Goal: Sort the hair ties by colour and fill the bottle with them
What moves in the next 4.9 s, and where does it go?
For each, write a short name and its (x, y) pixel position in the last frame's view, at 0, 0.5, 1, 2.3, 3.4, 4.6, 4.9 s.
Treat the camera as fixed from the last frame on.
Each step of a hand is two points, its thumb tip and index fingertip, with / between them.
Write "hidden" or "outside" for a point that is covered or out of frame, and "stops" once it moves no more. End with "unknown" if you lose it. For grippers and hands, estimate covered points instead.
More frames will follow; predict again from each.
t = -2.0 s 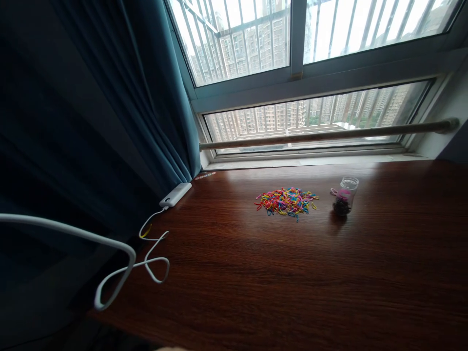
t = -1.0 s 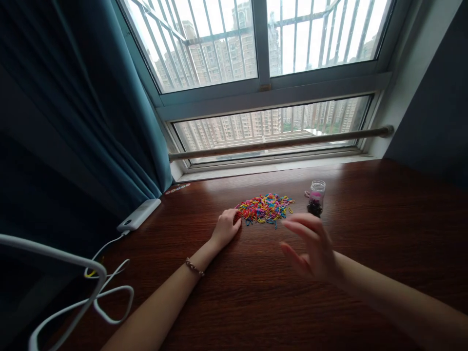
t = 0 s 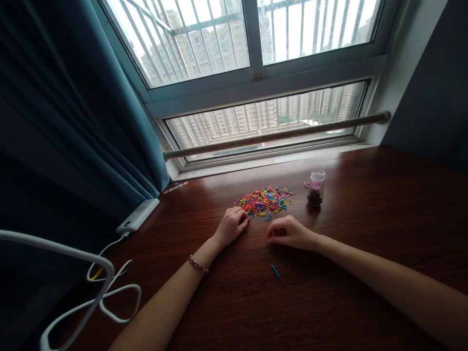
blue hair tie: hidden hidden hidden hidden (283, 203) (261, 280) (261, 280)
blue hair tie: (249, 217) (266, 242) (271, 243) hidden hidden hidden hidden
left hand: (247, 219)/(247, 221) (260, 232)/(260, 232) (249, 220)/(255, 217) (260, 229)/(262, 226) (248, 218)/(251, 215) (258, 228)/(262, 229) (262, 232)/(268, 232)
right hand: (272, 239)/(270, 237) (274, 229)/(267, 225) (274, 233)/(271, 240) (290, 207)/(284, 202) (285, 204)/(283, 206) (285, 207)/(281, 207) (287, 208)/(282, 208)

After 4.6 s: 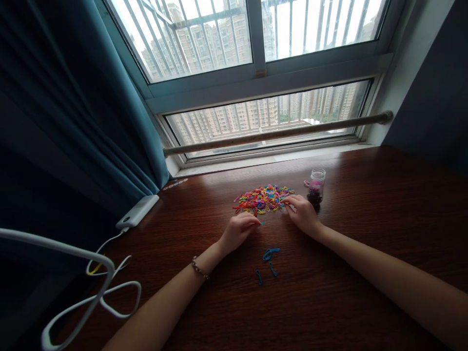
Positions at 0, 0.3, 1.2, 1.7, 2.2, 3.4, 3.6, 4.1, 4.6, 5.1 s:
blue hair tie: hidden hidden hidden hidden hidden (284, 209) (284, 209) (274, 218) (294, 286) (294, 286)
left hand: (258, 225)/(261, 226) (262, 230)/(267, 229) (251, 221)/(260, 214) (249, 218)/(254, 214) (244, 214)/(248, 212) (274, 250)/(278, 245) (263, 229)/(266, 220) (262, 227)/(262, 209) (260, 225)/(260, 209) (273, 253)/(279, 249)
right hand: (285, 206)/(281, 205) (287, 207)/(281, 206) (285, 208)/(280, 209) (287, 206)/(281, 207) (289, 206)/(285, 207) (286, 208)/(283, 201) (288, 208)/(283, 203) (276, 218)/(274, 216) (277, 214)/(274, 215) (285, 209)/(277, 202)

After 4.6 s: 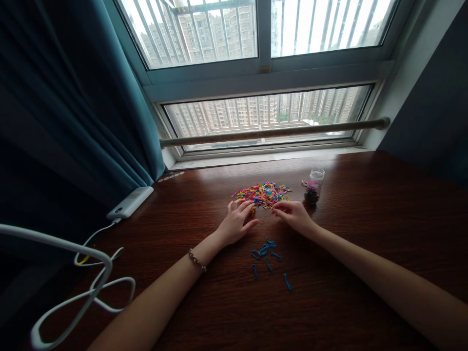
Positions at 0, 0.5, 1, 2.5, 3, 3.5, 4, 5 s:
blue hair tie: hidden hidden hidden hidden hidden hidden (254, 206) (263, 225)
left hand: (257, 221)/(257, 206) (270, 248)/(275, 245) (266, 240)/(264, 245) (257, 219)/(260, 207) (257, 219)/(261, 208) (257, 219)/(257, 206) (257, 221)/(258, 206) (257, 227)/(261, 226)
right hand: (274, 211)/(271, 212) (282, 207)/(275, 199) (285, 207)/(275, 202) (291, 201)/(280, 197) (274, 238)/(266, 248) (287, 203)/(279, 205) (288, 204)/(279, 206) (286, 204)/(277, 202)

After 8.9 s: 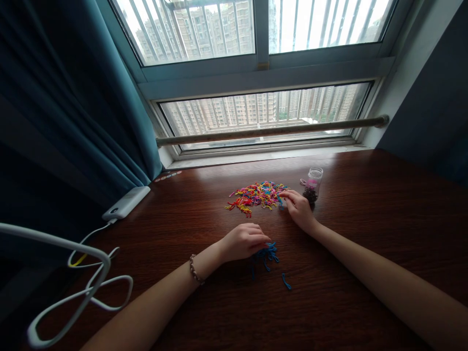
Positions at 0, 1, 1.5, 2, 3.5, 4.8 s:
left hand: (268, 247)/(273, 245) (255, 218)/(259, 207) (251, 211)/(247, 195) (246, 207)/(242, 198) (246, 208)/(247, 203) (262, 234)/(266, 233)
right hand: (287, 197)/(278, 196) (288, 201)/(278, 198) (284, 200)/(279, 199) (283, 201)/(279, 198) (258, 240)/(255, 239) (283, 199)/(281, 204)

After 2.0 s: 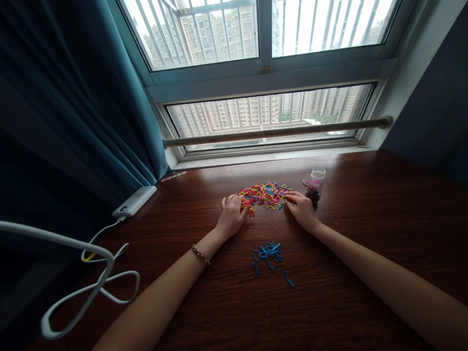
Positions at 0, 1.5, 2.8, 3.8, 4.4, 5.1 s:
left hand: (249, 206)/(246, 197) (250, 207)/(251, 202) (265, 233)/(269, 231) (247, 207)/(252, 200) (247, 209)/(252, 202) (250, 214)/(254, 213)
right hand: (286, 201)/(281, 197) (262, 238)/(258, 237) (286, 199)/(284, 204) (287, 201)/(292, 209) (281, 202)/(280, 212) (279, 205)/(274, 207)

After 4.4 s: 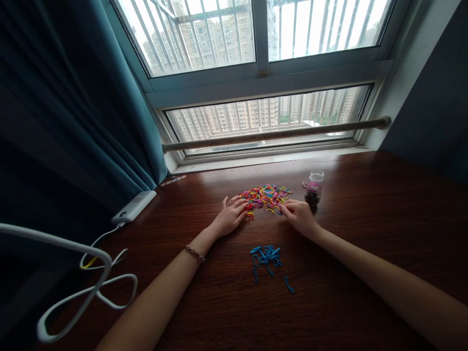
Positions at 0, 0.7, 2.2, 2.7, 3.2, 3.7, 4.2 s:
blue hair tie: hidden (253, 214) (255, 249) stops
left hand: (247, 212)/(252, 205) (249, 218)/(253, 217) (247, 206)/(252, 205) (247, 207)/(252, 205) (243, 205)/(246, 203) (243, 205)/(247, 202) (261, 226)/(266, 223)
right hand: (280, 205)/(280, 216) (278, 209)/(273, 210) (272, 217)/(269, 199) (277, 208)/(274, 197) stops

